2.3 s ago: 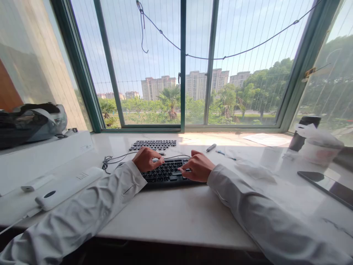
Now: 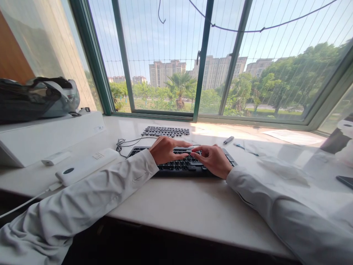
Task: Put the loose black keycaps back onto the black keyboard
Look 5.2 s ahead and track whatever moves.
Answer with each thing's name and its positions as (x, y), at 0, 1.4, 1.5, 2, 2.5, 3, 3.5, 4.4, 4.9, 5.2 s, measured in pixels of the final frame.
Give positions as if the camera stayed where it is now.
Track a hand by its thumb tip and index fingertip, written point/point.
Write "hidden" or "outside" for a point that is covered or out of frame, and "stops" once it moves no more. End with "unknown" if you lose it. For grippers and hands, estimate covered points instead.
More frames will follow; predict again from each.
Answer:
small black keycap: (190, 150) (185, 166) (184, 166) (185, 167) (184, 167) (184, 169) (186, 168) hidden hidden hidden
left hand: (188, 155)/(192, 145) (182, 167)/(185, 165) (182, 168)/(185, 165) (182, 168)/(185, 166) (181, 170)/(184, 173) (182, 169)/(175, 173) (180, 161)/(178, 165) (172, 138)/(169, 138) unknown
right hand: (192, 153)/(192, 154) (186, 167)/(186, 166) (186, 167)/(186, 166) (187, 167)/(186, 167) (185, 167)/(186, 168) (188, 169)/(189, 173) (188, 169)/(187, 173) (195, 158)/(193, 159) (196, 158)/(194, 159) (197, 154)/(195, 154)

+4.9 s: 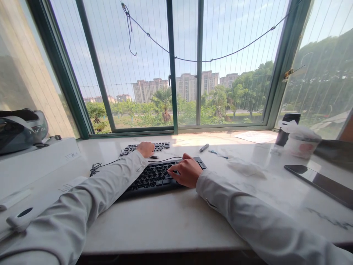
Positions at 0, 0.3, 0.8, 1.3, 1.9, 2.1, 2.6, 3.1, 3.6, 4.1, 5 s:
small black keycap: hidden (156, 151) (164, 166) (163, 164) (153, 182) (155, 184) (155, 184) (153, 184) (155, 184) (154, 186) (152, 186)
right hand: (169, 171)/(168, 173) (169, 167)/(170, 167) (163, 167)/(167, 163) (163, 166)/(165, 164) (158, 182)/(157, 179) (159, 184)/(156, 181) (159, 186)/(155, 182) (158, 188)/(153, 184) (157, 188)/(153, 186) (157, 189)/(155, 189) (155, 188)/(151, 188)

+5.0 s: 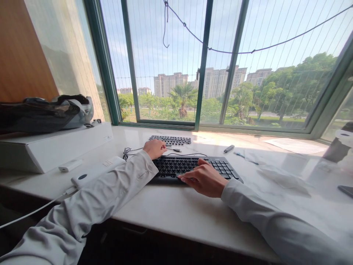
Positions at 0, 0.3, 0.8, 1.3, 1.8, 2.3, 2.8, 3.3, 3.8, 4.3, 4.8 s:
black spacebar keycap: hidden hidden hidden (160, 161) (163, 175) (162, 174) (164, 174) (162, 173) stops
left hand: (168, 149)/(165, 150) (165, 147)/(164, 146) (169, 146)/(168, 144) (168, 162)/(170, 160) (164, 175)/(167, 173) (163, 175)/(166, 171) (165, 174)/(168, 170) (165, 176)/(167, 172) (163, 175)/(167, 171) stops
right hand: (184, 179)/(178, 178) (190, 168)/(187, 169) (194, 167)/(195, 171) (191, 169)/(190, 172) (179, 178)/(176, 171) (169, 173)/(172, 172) (171, 173)/(172, 172) stops

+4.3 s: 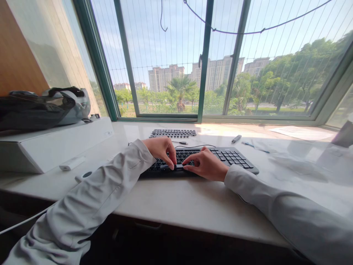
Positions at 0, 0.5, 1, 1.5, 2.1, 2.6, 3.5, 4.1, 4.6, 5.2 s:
left hand: (173, 168)/(176, 164) (174, 170)/(176, 165) (174, 170)/(175, 165) (164, 171)/(162, 166) (165, 170)/(163, 165) (165, 171)/(162, 167) (170, 170)/(166, 165) (167, 169)/(168, 165) stops
right hand: (183, 168)/(183, 166) (183, 168)/(183, 166) (184, 169)/(183, 168) (184, 167)/(183, 167) (184, 168)/(185, 170) (185, 169)/(191, 174) (184, 170)/(191, 173) (183, 167)/(183, 167) stops

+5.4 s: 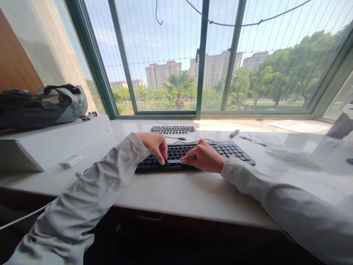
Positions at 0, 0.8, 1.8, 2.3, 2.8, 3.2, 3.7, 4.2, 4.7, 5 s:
left hand: (164, 165)/(165, 160) (172, 164)/(171, 160) (172, 164)/(172, 161) (163, 166)/(162, 162) (170, 161)/(167, 158) (170, 162)/(165, 158) (170, 160)/(165, 156) (151, 140)/(143, 144) (155, 141)/(145, 146) (158, 139)/(151, 145)
right hand: (182, 162)/(183, 163) (183, 162)/(189, 167) (183, 164)/(187, 167) (182, 163)/(186, 167) (184, 161)/(184, 164) (184, 163)/(187, 168) (184, 162)/(187, 166) (225, 134)/(229, 136) (233, 139)/(237, 138) (237, 139)/(239, 138)

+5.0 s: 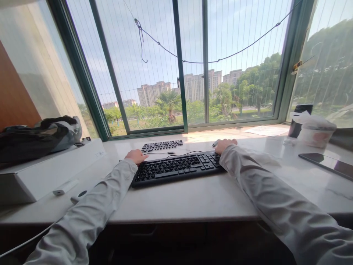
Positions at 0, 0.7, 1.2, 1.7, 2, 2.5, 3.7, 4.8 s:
small black keycap: hidden hidden hidden (156, 145) (158, 152) (156, 154) (162, 154) (155, 176)
left hand: (149, 156)/(142, 162) (153, 152)/(152, 150) (153, 150)/(150, 153) (156, 146)/(155, 147) (159, 152)/(158, 153) (159, 155)/(158, 156) (162, 157)/(162, 152) (152, 177)/(155, 173)
right hand: (216, 148)/(219, 146) (203, 149)/(205, 147) (202, 149)/(204, 148) (198, 149)/(201, 151) (184, 153)/(187, 151) (174, 153)/(177, 148) (162, 153)/(163, 155) (159, 165)/(161, 166)

